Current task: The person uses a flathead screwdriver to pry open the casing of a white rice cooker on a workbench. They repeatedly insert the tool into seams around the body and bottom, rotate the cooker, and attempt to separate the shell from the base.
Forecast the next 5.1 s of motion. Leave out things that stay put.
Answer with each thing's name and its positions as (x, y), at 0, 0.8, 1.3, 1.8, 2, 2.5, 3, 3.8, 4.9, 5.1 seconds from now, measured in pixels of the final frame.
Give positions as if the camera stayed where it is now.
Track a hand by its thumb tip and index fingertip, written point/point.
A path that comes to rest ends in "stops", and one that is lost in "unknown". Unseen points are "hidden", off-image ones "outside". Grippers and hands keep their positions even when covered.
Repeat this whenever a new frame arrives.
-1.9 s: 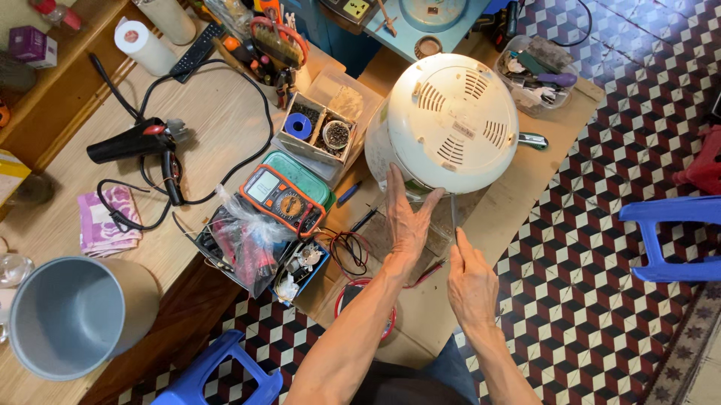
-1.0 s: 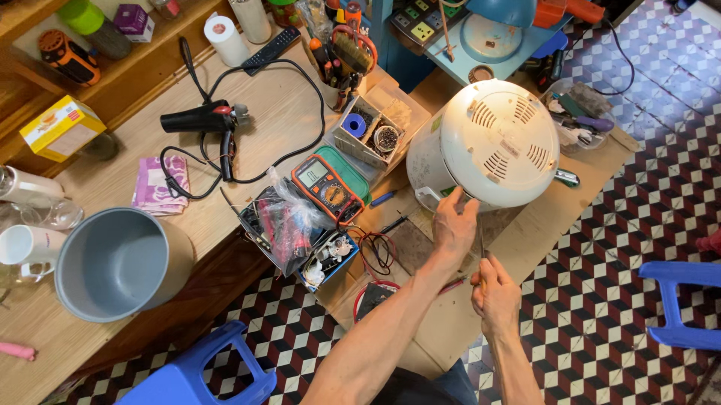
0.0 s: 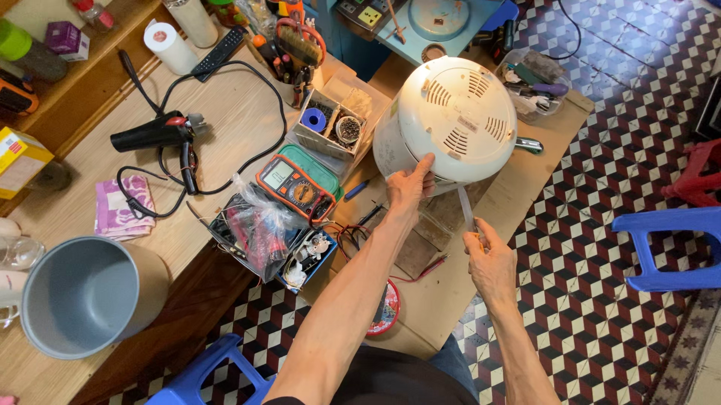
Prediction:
white rice cooker: (446, 124) (464, 132) (464, 130) (465, 130) (460, 129) (436, 126) (431, 122) (480, 122) (513, 112) (512, 110)
knife with orange handle: (471, 225) (491, 225) (498, 223) (498, 221) (498, 221) (481, 211) (478, 208) (556, 197) (610, 175) (606, 172)
left hand: (432, 153)/(428, 173) (444, 178)/(442, 183) (466, 182)/(452, 183) (464, 183)/(452, 187) (462, 183)/(451, 189) (448, 177)/(441, 183) (445, 180)/(391, 141) (472, 182)/(420, 135) (514, 167)/(464, 157) (514, 165)/(463, 156)
right hand: (467, 235)/(474, 220) (497, 236)/(495, 219) (500, 233)/(500, 218) (503, 230)/(502, 213) (504, 231)/(500, 215) (487, 222)/(487, 207) (481, 220)/(483, 204) (559, 208)/(557, 193) (615, 181)/(601, 164) (613, 179)/(601, 161)

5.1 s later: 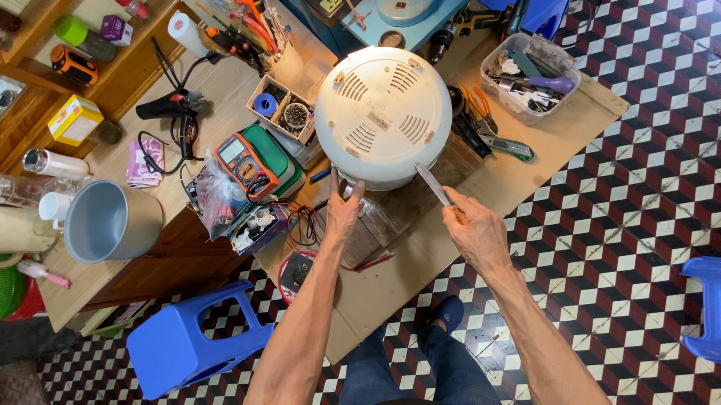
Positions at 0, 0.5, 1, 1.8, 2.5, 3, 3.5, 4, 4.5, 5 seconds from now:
knife with orange handle: (447, 202) (441, 208) (446, 211) (444, 215) (447, 211) (444, 209) (443, 211) (435, 214) (427, 217) (436, 211)
left hand: (363, 179)/(333, 162) (368, 182)/(347, 178) (393, 183)/(399, 184) (400, 186)/(403, 183) (423, 178)/(425, 174) (423, 175)/(424, 170) (422, 176)/(423, 172) (408, 183)/(410, 180) (406, 181)/(409, 179) (412, 177)/(416, 175)
right hand: (449, 212)/(448, 189) (441, 217)/(441, 195) (444, 218)/(443, 195) (441, 220)/(441, 198) (445, 218)/(446, 196) (440, 215)/(442, 192) (438, 217)/(445, 196) (431, 221)/(433, 201) (421, 223)/(426, 203) (430, 217)/(435, 198)

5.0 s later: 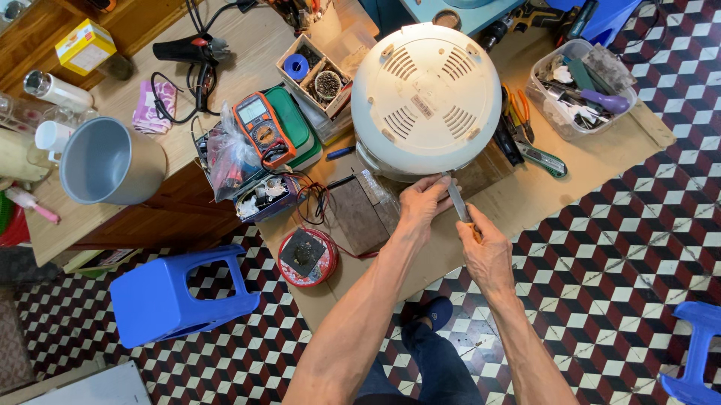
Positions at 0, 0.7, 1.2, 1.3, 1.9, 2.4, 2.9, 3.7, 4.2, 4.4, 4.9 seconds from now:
white rice cooker: (426, 102) (420, 98) (402, 87) (400, 87) (444, 56) (446, 59) (444, 37) (458, 11) (447, 17) (441, 21) (445, 28)
knife with orange handle: (466, 220) (463, 194) (454, 169) (450, 176) (498, 152) (529, 123) (541, 10) outside outside outside outside
left hand: (446, 179)/(448, 177) (370, 138)/(350, 134) (363, 129)/(350, 124) (365, 129)/(345, 125) (422, 118)/(405, 126) (433, 121)/(430, 132) (396, 68)/(366, 87) (401, 12)/(371, 46) (391, 15)/(365, 46) (379, 13)/(360, 38) (383, 8)/(364, 33)
right hand: (460, 225)/(467, 206) (468, 214)/(465, 190) (454, 177)/(455, 177) (451, 178)/(457, 178) (495, 151)/(490, 161) (527, 127)/(522, 140) (530, 21)/(532, 43) outside outside outside outside

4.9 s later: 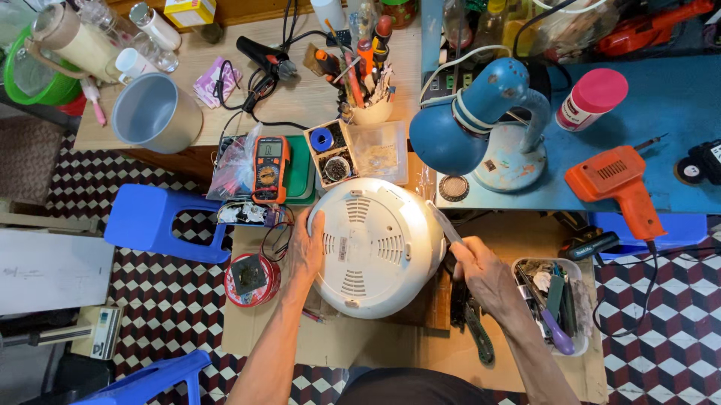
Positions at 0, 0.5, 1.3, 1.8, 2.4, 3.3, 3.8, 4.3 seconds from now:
white rice cooker: (375, 247) (382, 241) (383, 240) (377, 243) (383, 231) (380, 280) (376, 295) (357, 300)
knife with orange handle: (455, 239) (456, 211) (447, 212) (440, 211) (447, 214) (472, 311) (541, 369) hidden
left hand: (319, 214)/(314, 206) (329, 199)/(322, 200) (329, 199)/(320, 199) (324, 202)/(314, 201) (339, 217)/(319, 207) (351, 335)/(318, 311) (357, 359)/(319, 323) (332, 361)/(310, 318)
right hand: (453, 248)/(457, 261) (462, 216)/(464, 220) (448, 210)/(453, 220) (448, 220)/(454, 221) (454, 224)/(450, 218) (479, 325)/(479, 313) (532, 372)/(547, 379) unknown

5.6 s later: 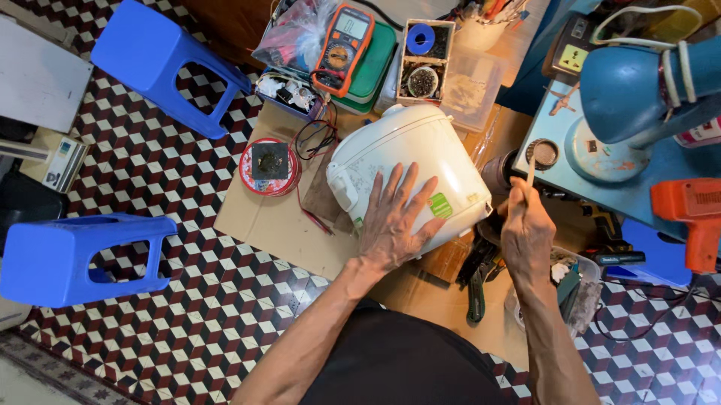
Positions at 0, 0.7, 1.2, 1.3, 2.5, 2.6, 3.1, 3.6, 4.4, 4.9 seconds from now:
white rice cooker: (409, 180) (417, 174) (413, 173) (411, 174) (386, 175) (384, 174) (384, 174) (389, 176) (426, 197) (414, 184)
knife with orange handle: (528, 188) (490, 226) (490, 231) (487, 234) (457, 210) (456, 208) (458, 203) (448, 211) (509, 272) (509, 272)
left hand: (436, 223)/(427, 180) (448, 239)/(426, 188) (441, 241)/(420, 191) (437, 245)/(415, 195) (405, 248)/(380, 198) (404, 247)/(379, 197) (404, 246)/(379, 196) (409, 249)/(389, 202) (448, 265)/(455, 237) (443, 242)/(424, 203)
right hand: (511, 191)/(508, 182) (500, 237)/(501, 223) (498, 242)/(498, 224) (495, 246)/(495, 227) (434, 211)/(447, 215) (431, 210)/(446, 212) (436, 205)/(445, 213) (431, 216)/(441, 217) (561, 308)/(571, 305) (618, 306)/(633, 304)

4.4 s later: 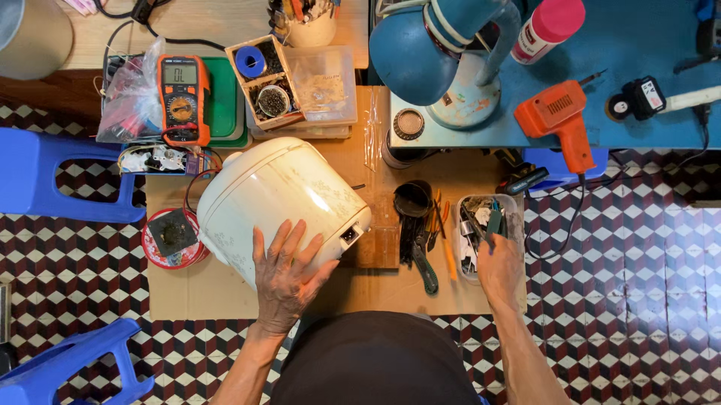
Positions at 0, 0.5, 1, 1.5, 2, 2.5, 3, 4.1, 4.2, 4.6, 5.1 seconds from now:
white rice cooker: (282, 211) (265, 204) (253, 207) (251, 205) (252, 204) (242, 207) (235, 205) stops
purple-handled screwdriver: hidden (508, 220) (356, 214) (356, 210) (296, 204) (302, 201) (339, 185) (346, 192) (348, 195) (349, 201) (330, 204)
left hand: (335, 264)/(323, 238) (319, 246)/(282, 218) (318, 244)/(280, 215) (318, 244)/(280, 216) (325, 241)/(287, 212) (307, 244)/(267, 216) (301, 241)/(264, 214) (297, 241)/(257, 215) stops
right hand: (479, 246)/(488, 239) (507, 229)/(519, 220) (373, 207)/(385, 190) (370, 202)/(382, 188) (296, 210)/(298, 183) (299, 203)/(310, 173) (294, 226)/(296, 218) (290, 221)/(297, 221) (290, 222)/(298, 221) (292, 225)/(297, 222) (278, 227)/(286, 224)

